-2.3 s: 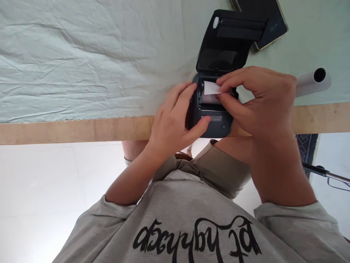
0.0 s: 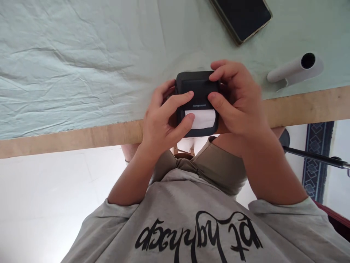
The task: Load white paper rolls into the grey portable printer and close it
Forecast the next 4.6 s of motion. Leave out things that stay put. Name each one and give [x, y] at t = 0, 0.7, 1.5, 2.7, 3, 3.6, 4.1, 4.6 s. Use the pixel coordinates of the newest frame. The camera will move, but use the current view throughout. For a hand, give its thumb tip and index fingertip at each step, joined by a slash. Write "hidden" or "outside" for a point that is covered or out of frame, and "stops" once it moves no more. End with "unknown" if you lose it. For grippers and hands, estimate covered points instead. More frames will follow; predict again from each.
white paper roll with narrow core: [201, 119] [201, 118] [201, 118] [199, 99] [198, 100] [222, 86] [246, 72] [247, 73]
left hand: [191, 118]/[195, 96] [203, 144]/[181, 95] [202, 139]/[180, 95] [193, 129]/[180, 94] [192, 129]/[180, 95] [179, 141]/[180, 96] [183, 139]/[180, 96] [183, 138]/[180, 96]
right hand: [210, 95]/[209, 81] [219, 97]/[214, 71] [222, 97]/[220, 65] [234, 50]/[236, 64] [203, 95]/[201, 87] unknown

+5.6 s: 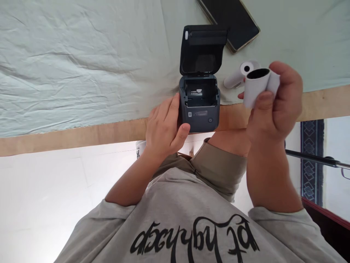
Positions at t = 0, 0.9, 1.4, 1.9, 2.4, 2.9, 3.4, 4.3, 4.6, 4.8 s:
white paper roll with wide black core: [259, 86] [198, 87] [200, 101] [203, 106] [203, 114] stops
left hand: [190, 128]/[183, 95] [189, 128]/[182, 96] [189, 111]/[181, 85] unknown
right hand: [261, 100]/[272, 64] [206, 89]/[202, 95] [207, 118]/[204, 118] [210, 120]/[202, 119] [209, 120]/[202, 118] [209, 121]/[203, 118] [209, 122]/[206, 118] [218, 114]/[220, 113] [222, 112]/[220, 113] [227, 110]/[220, 112]

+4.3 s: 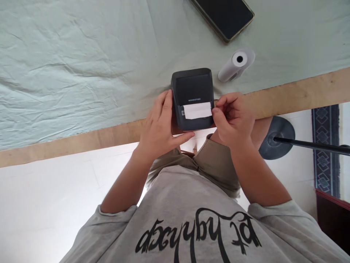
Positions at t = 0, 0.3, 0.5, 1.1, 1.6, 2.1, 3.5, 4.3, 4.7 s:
white paper roll with wide black core: [197, 111] [197, 111] [197, 111] [195, 111] [195, 111] [195, 112] [193, 90] [275, 58] [280, 59]
left hand: [194, 133]/[178, 91] [195, 133]/[176, 91] [196, 132]/[176, 92] [195, 132]/[176, 93] [196, 131]/[181, 98] [196, 132]/[174, 93] stops
right hand: [213, 111]/[214, 108] [216, 108]/[214, 109] [220, 105]/[214, 108] [214, 99]/[209, 95] [205, 106]/[203, 92] [205, 103]/[205, 89] [210, 93]/[202, 79] [254, 76]/[281, 48] [223, 81]/[236, 49]

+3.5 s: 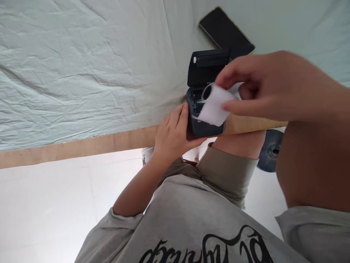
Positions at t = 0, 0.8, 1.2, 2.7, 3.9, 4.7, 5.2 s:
white paper roll with narrow core: [243, 85] [243, 85] [239, 84] [233, 93] [206, 99] [209, 111] [213, 120]
white paper roll with wide black core: [218, 101] [275, 80] [283, 81] stops
left hand: [207, 137]/[188, 105] [209, 135]/[190, 104] [208, 135]/[190, 103] [208, 135]/[189, 104] [209, 139]/[195, 102] [188, 36]/[208, 50] [231, 76]/[225, 86]
right hand: [228, 104]/[220, 93] [257, 93]/[279, 72] [233, 95]/[245, 72] [227, 103]/[244, 71] [211, 100]/[211, 103] [219, 124]/[211, 123] [261, 108]/[238, 108]

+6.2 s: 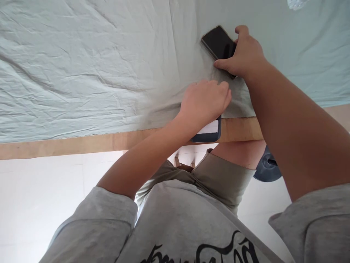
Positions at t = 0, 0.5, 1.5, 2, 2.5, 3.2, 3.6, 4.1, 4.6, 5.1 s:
grey portable printer: [207, 124] [207, 124] [207, 125] [207, 124] [205, 118] [203, 117] [203, 117] [204, 117] [202, 119] [203, 120]
white paper roll with narrow core: [209, 127] [209, 127] [209, 127] [209, 127] [207, 127] [207, 127] [207, 127] [207, 127] [205, 109] [204, 112]
left hand: [229, 92]/[222, 103] [227, 90]/[218, 99] [228, 92]/[219, 100] [223, 88]/[222, 92] [198, 126]/[189, 105] [204, 143]/[190, 106] [204, 142]/[190, 110] [199, 136]/[189, 109] [196, 134]/[188, 110] [196, 134]/[187, 110]
right hand: [217, 69]/[237, 31] [215, 70]/[233, 34] [220, 71]/[226, 51] [241, 94]/[237, 91] [220, 102]/[219, 102] [223, 99]/[212, 96] [222, 100]/[210, 96] [210, 116]/[214, 95] [217, 90]/[216, 85] [206, 112]/[204, 108]

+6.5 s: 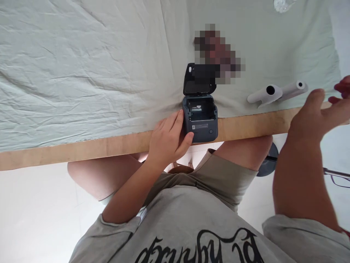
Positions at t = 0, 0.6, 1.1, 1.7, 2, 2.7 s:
white paper roll with wide black core: [264, 94] [260, 95] [251, 93] [200, 99] [199, 106] [205, 115]
left hand: [192, 133]/[183, 111] [192, 133]/[183, 111] [191, 133]/[183, 112] [192, 133]/[184, 111] [192, 132]/[184, 111] [187, 61]/[191, 46]
right hand: [297, 92]/[328, 81] [254, 97]/[262, 84] [255, 97]/[257, 79] [205, 105]/[202, 103] [204, 107]/[202, 110] [208, 127]/[201, 125]

